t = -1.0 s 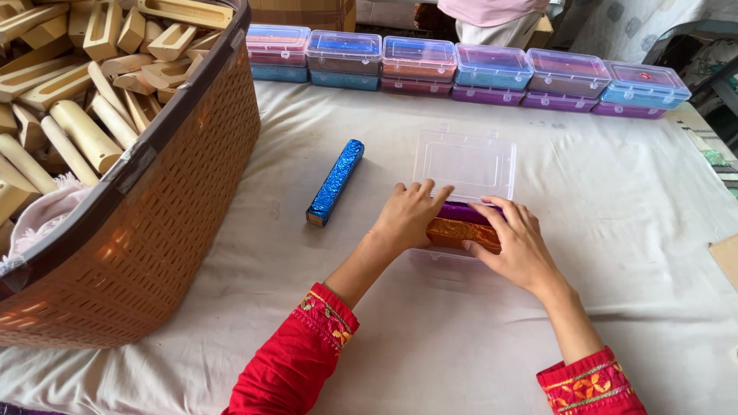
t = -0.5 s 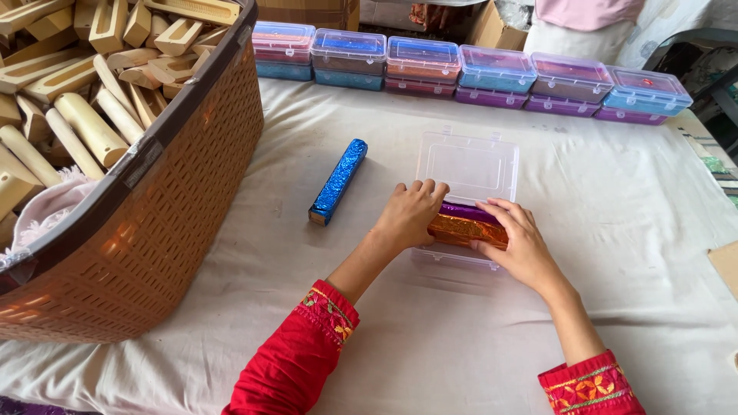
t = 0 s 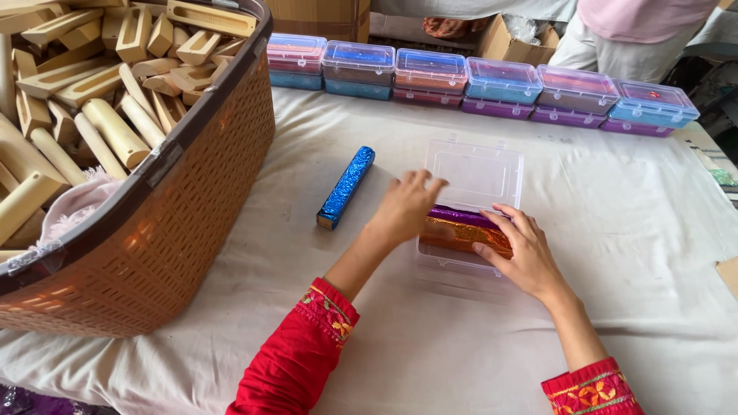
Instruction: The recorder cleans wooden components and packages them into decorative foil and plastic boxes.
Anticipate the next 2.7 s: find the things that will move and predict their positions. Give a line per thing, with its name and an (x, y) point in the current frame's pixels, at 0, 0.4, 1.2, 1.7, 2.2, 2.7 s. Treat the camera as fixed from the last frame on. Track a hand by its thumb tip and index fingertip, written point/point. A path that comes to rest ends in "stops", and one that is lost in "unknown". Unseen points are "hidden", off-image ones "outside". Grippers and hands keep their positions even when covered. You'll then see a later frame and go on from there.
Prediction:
blue foil-wrapped wooden block: (347, 187) (349, 185) (473, 220) (484, 220) (478, 214) (457, 207)
left hand: (447, 246)/(444, 182) (353, 200)/(341, 156) (465, 223)/(440, 190) (477, 202)/(485, 217) (465, 194)/(465, 177) (470, 224)/(456, 176)
right hand: (477, 248)/(483, 212) (479, 239)/(486, 210) (481, 237)/(492, 209) (501, 225)/(501, 221) (498, 227)/(497, 216) (490, 229)/(488, 221)

